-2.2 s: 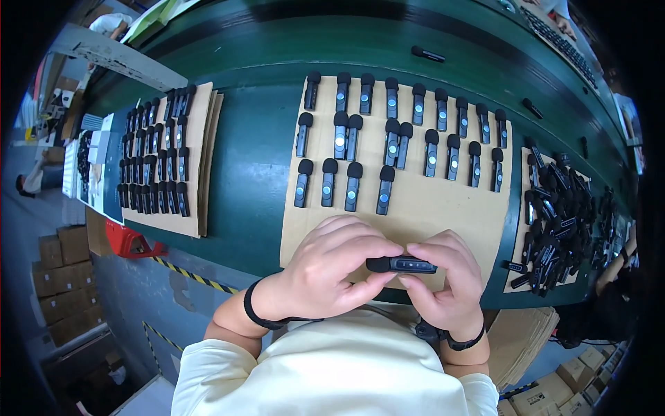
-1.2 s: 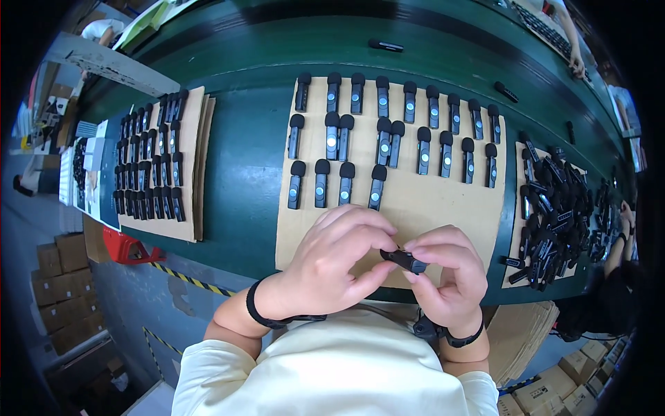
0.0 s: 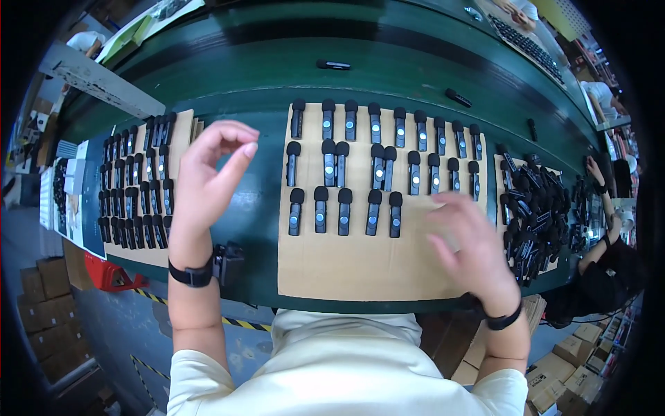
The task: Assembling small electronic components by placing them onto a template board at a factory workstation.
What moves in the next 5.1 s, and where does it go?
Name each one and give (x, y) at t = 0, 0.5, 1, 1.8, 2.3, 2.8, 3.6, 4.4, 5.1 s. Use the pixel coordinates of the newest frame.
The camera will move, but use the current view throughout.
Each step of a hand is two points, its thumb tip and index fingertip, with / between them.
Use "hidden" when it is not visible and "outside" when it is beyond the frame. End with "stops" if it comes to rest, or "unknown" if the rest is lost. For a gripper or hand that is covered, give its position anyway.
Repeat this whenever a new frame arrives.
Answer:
black clip-on microphone: (334, 64) (334, 64) (306, 59) (375, 283) (377, 300) (377, 296) (423, 221) stops
black clip-on microphone: (458, 98) (458, 98) (450, 89) (455, 279) (434, 308) (436, 309) (438, 261) (433, 260) (400, 287)
left hand: (250, 146)/(248, 138) (281, 63)/(277, 60) (294, 69)/(293, 58) (349, 287)/(358, 271) (364, 302)/(374, 282) (377, 300)/(381, 280) (358, 279)/(360, 258) (361, 285)/(364, 263) (387, 300)/(389, 277)
right hand: (440, 234)/(437, 216) (477, 99)/(473, 87) (463, 103)/(458, 91) (421, 281)/(424, 256) (387, 301)/(396, 281) (388, 297)/(399, 283) (427, 242)/(432, 231) (424, 259)/(430, 244) (396, 303)/(404, 273)

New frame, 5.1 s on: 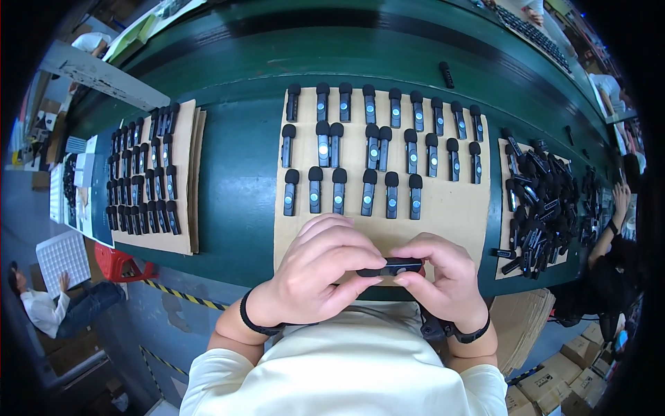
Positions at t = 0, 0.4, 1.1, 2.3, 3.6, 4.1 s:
black clip-on microphone: (391, 267) (388, 268) (387, 274) (435, 210) (445, 191) (445, 191)
black clip-on microphone: (447, 74) (447, 74) (447, 74) (447, 74) (447, 74) (307, 37)
left hand: (378, 281)/(379, 256) (378, 279)/(381, 254) (374, 282)/(382, 264) (291, 225)/(288, 212) (331, 55)/(338, 46) (293, 54)/(289, 52)
right hand: (390, 286)/(397, 254) (391, 276)/(400, 255) (392, 283)/(403, 259) (439, 236)/(440, 227) (481, 247)/(485, 231) (475, 255)/(480, 242)

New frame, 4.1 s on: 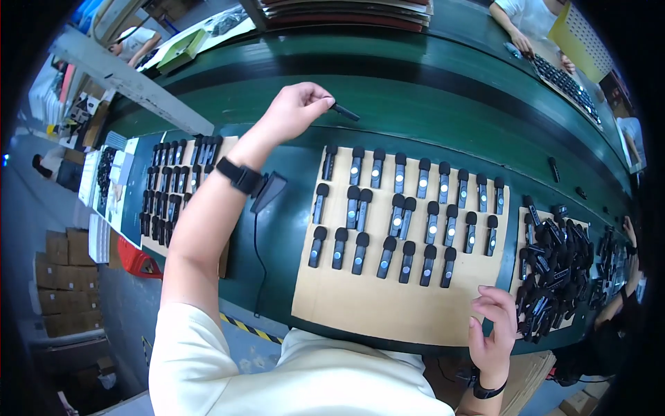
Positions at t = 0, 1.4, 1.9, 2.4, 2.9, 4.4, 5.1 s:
black clip-on microphone: (342, 110) (399, 322) (412, 315) (471, 268) (467, 264) (472, 266) (472, 266)
black clip-on microphone: (554, 170) (554, 170) (554, 170) (554, 170) (554, 170) (463, 296) (411, 310)
left hand: (332, 107)/(328, 104) (379, 329)/(385, 313) (383, 317)/(390, 304) (314, 261)/(314, 251) (297, 245)/(298, 239) (383, 299)/(385, 279) (385, 308)/(391, 290)
right hand: (473, 318)/(478, 307) (393, 324)/(401, 311) (405, 319)/(412, 304) (473, 287)/(476, 271) (469, 289)/(474, 271) (450, 300)/(452, 280) (399, 315)/(408, 295)

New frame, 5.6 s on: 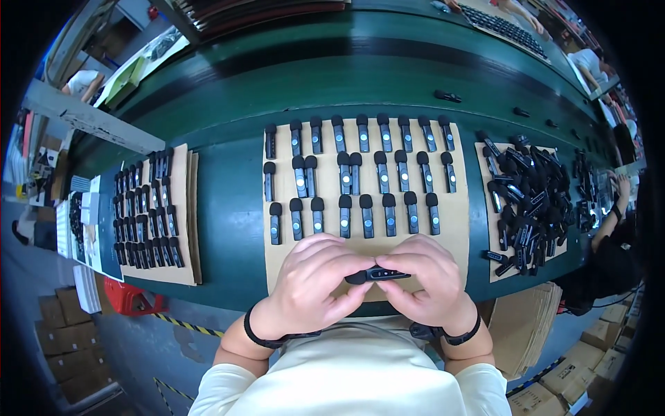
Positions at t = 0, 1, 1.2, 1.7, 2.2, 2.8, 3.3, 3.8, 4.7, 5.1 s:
black clip-on microphone: (377, 275) (376, 268) (379, 271) (458, 216) stops
black clip-on microphone: (448, 97) (448, 97) (448, 97) (448, 97) (448, 97) (448, 97) (370, 85) (384, 84) (339, 294) (337, 291)
black clip-on microphone: (522, 112) (522, 112) (522, 112) (522, 112) (522, 112) (522, 112) (481, 75) hidden (398, 303) (395, 308)
left hand: (367, 281)/(370, 261) (362, 273)/(359, 257) (358, 278)/(363, 266) (292, 257)/(289, 246) (282, 248)/(279, 239) (335, 86)/(335, 92) (344, 88)/(340, 86) (365, 96)/(361, 86) (339, 303)/(335, 281) (336, 302)/(326, 279)
right hand: (378, 280)/(382, 260) (387, 283)/(393, 265) (388, 283)/(390, 262) (456, 228)/(467, 215) (457, 222)/(469, 208) (487, 110)/(489, 98) (474, 95)/(470, 84) (468, 90)/(460, 74) (363, 298)/(362, 277) (361, 295)/(359, 283)

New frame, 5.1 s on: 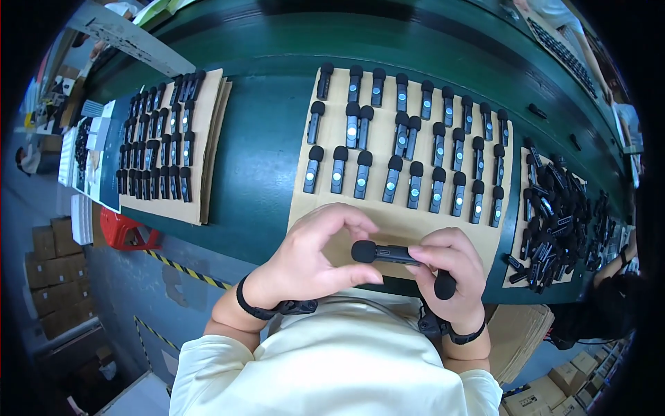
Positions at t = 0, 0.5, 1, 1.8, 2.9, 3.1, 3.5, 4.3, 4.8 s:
black clip-on microphone: (387, 253) (297, 237) (305, 230) (306, 221) (308, 211) stops
black clip-on microphone: (445, 284) (428, 266) (404, 261) (393, 255) (360, 259) (362, 259) (365, 252) (334, 237) (327, 221)
left hand: (377, 266)/(374, 237) (297, 237)/(299, 215) (298, 223)/(302, 207) (303, 249)/(302, 228) (360, 267)/(363, 244) (358, 265)/(364, 244) (366, 263)/(366, 238) (301, 221)/(294, 195) (303, 203)/(289, 161)
right hand: (404, 264)/(411, 249) (417, 259)/(421, 245) (410, 267)/(417, 246) (401, 267)/(410, 241) (374, 269)/(382, 244) (375, 268)/(382, 243) (379, 262)/(386, 242) (355, 258)/(348, 246) (341, 255)/(330, 242)

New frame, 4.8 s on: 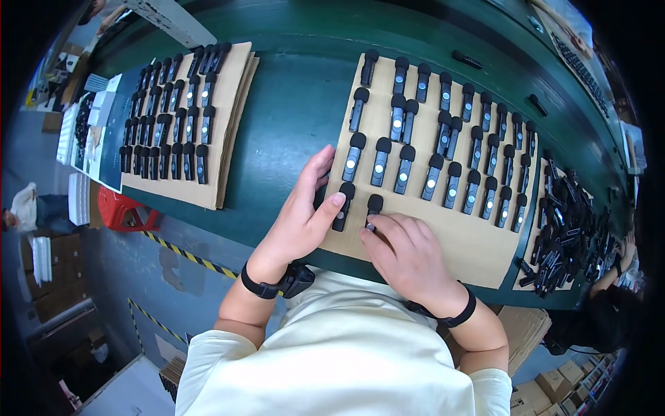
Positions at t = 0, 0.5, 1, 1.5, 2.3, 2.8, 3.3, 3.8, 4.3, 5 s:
black clip-on microphone: (467, 60) (467, 60) (467, 60) (433, 45) (492, 65) (456, 249) (440, 252) (443, 253) (406, 227) (415, 219)
black clip-on microphone: (537, 105) (537, 105) (537, 105) (528, 82) (617, 143) (512, 270) (491, 274) (480, 278) (459, 270) (429, 259)
left hand: (342, 193)/(327, 148) (333, 172)/(320, 126) (391, 19)/(382, 10) (416, 38)/(410, 28) (467, 59)/(462, 53) (426, 259)/(434, 232) (436, 267)/(445, 237) (421, 254)/(433, 235) (340, 200)/(341, 189) (373, 239)/(374, 217)
right hand: (375, 250)/(367, 235) (419, 259)/(418, 240) (559, 134)/(559, 122) (518, 94)/(516, 81) (561, 140)/(551, 112) (463, 263)/(478, 240) (448, 263)/(462, 246) (442, 268)/(451, 249) (404, 260)/(405, 250) (425, 267)/(430, 244)

